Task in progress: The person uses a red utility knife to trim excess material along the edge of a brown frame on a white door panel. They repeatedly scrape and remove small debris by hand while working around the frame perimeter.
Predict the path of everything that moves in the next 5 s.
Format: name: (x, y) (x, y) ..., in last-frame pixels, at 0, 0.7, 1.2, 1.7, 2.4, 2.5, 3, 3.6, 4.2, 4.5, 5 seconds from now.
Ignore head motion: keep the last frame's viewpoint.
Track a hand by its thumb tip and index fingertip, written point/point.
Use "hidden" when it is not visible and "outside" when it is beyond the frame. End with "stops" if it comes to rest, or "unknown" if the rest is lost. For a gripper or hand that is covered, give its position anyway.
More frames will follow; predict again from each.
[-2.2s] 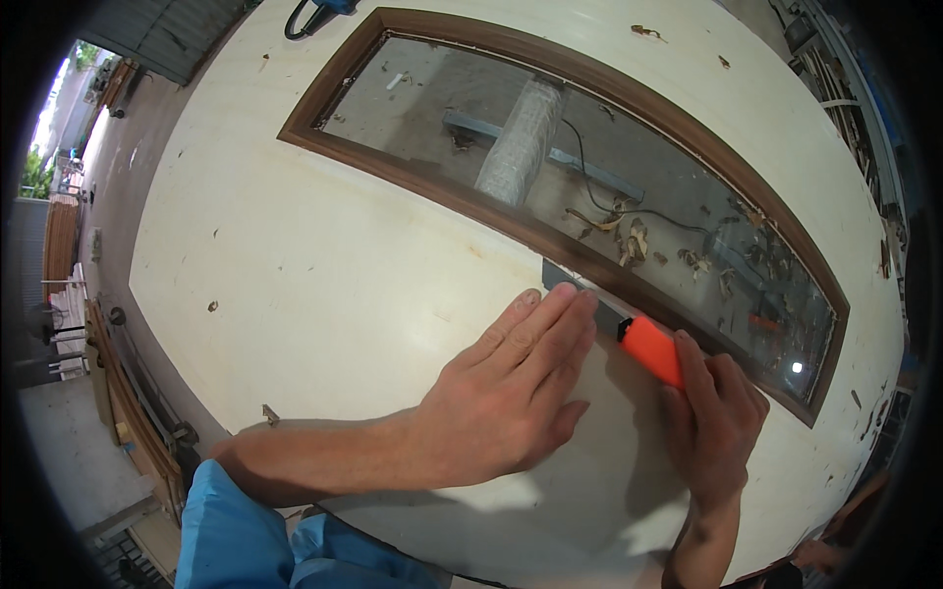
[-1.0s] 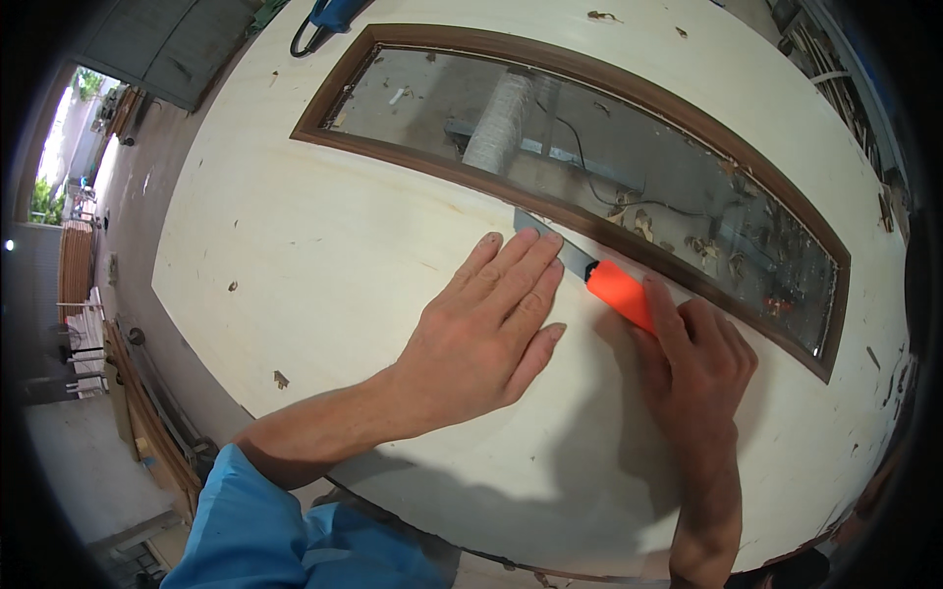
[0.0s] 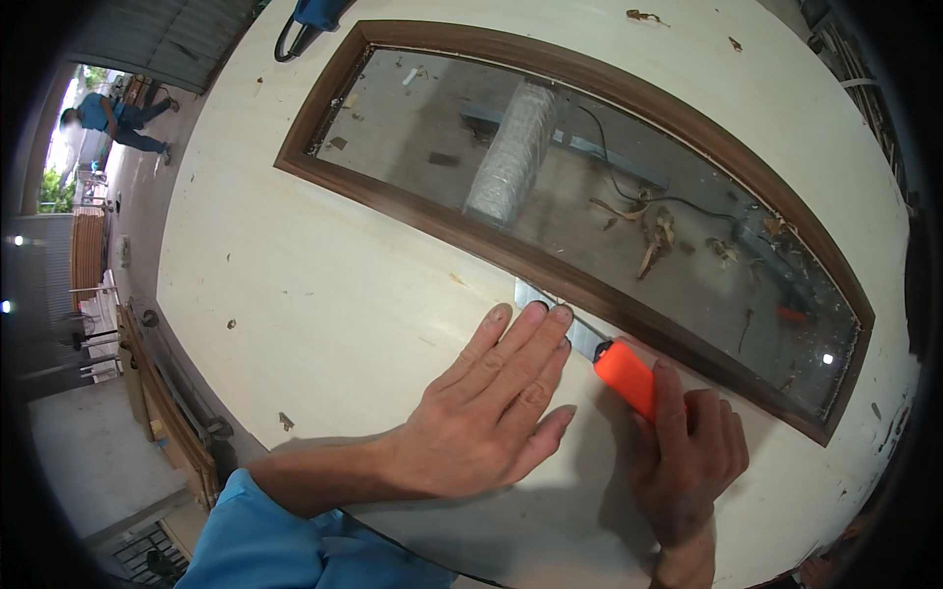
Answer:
red utility knife: (619, 368) (625, 375) (622, 371) (616, 362) (622, 407) (628, 403) (654, 380) (666, 377) (657, 367) (653, 372) (673, 348)
left hand: (555, 414)/(558, 347) (548, 415)/(558, 349) (551, 417)/(555, 349) (559, 404)/(557, 335) (488, 430)/(507, 392) (420, 377)/(429, 337) (408, 213)/(404, 171) (405, 211)/(404, 166) (399, 212)/(400, 170) stops
right hand: (632, 405)/(661, 357) (639, 411)/(667, 365) (636, 411)/(665, 361) (631, 405)/(660, 357) (628, 425)/(641, 391) (636, 417)/(640, 378) (651, 362)/(633, 334) (651, 347)/(618, 303) (637, 339)/(616, 299) (639, 344)/(615, 303) (661, 345)/(619, 289)

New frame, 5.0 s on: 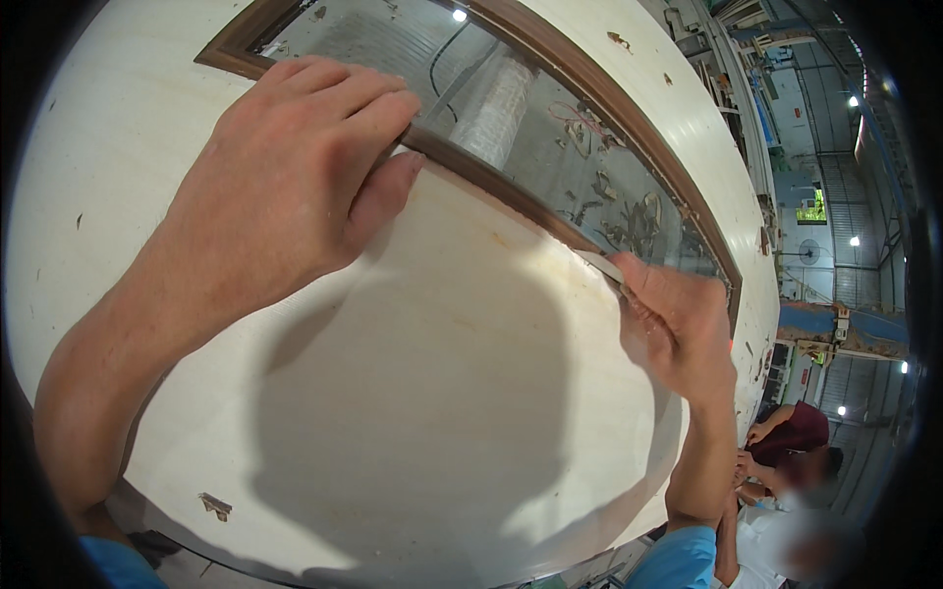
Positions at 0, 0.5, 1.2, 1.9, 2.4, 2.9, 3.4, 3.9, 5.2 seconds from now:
red utility knife: (656, 299) (650, 312) (653, 304) (645, 315) (639, 306) (655, 309) (659, 315) (660, 322) (685, 345)
right hand: (632, 302)/(610, 255) (617, 306)/(606, 262) (622, 304)/(605, 252) (607, 309)/(595, 258) (624, 300)/(589, 235) (636, 302)/(588, 234) (642, 308)/(602, 245) (640, 325)/(614, 258) (668, 348)/(651, 292)

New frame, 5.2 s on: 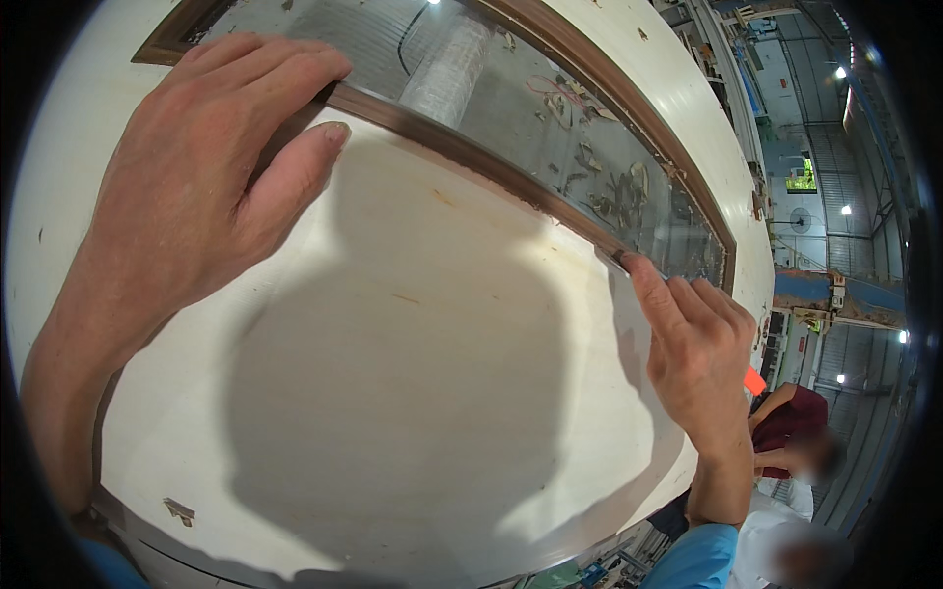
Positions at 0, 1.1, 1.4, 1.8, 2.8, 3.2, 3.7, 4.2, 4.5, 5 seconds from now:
red utility knife: (679, 315) (694, 320) (693, 320) (699, 326) (704, 333) (720, 351) (687, 415) (615, 322) (626, 333) (635, 314)
left hand: (298, 130)/(319, 69) (285, 132)/(311, 67) (277, 127)/(308, 65) (277, 127)/(303, 64) (266, 122)/(298, 63) (261, 115)/(284, 59) (275, 132)/(322, 73) (485, 400)/(555, 353) (524, 401)/(584, 332) (586, 367)/(599, 292)
right hand: (659, 320)/(636, 256) (675, 322)/(649, 265) (678, 323)/(652, 269) (682, 327)/(660, 277) (680, 341)/(669, 289) (699, 351)/(688, 308) (665, 413)/(677, 373) (633, 379)/(656, 332) (646, 377)/(661, 334) (653, 350)/(664, 312)

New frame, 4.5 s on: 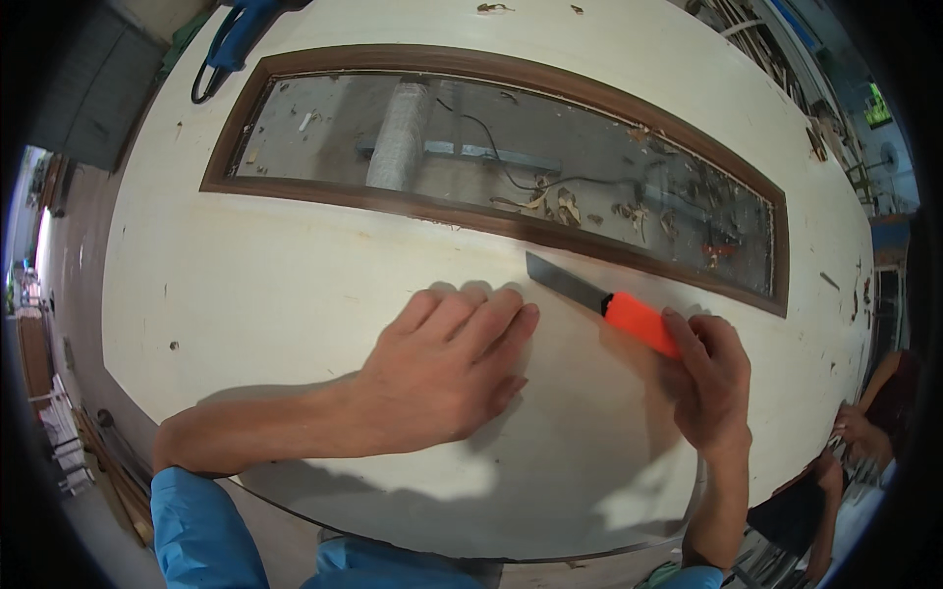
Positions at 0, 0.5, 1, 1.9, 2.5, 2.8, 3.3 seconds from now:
red utility knife: (631, 317) (639, 295) (641, 292) (638, 288) (628, 287) (627, 292) (643, 289)
left hand: (497, 382)/(529, 314) (566, 352)/(546, 276) (567, 346)/(547, 274) (558, 347)/(542, 274) (556, 343)/(538, 273) (550, 345)/(539, 275) (554, 348)/(550, 273)
right hand: (667, 364)/(664, 313) (677, 333)/(664, 287) (680, 331)/(666, 279) (672, 325)/(661, 273) (660, 322)/(655, 271) (663, 322)/(657, 280) (674, 324)/(666, 273)

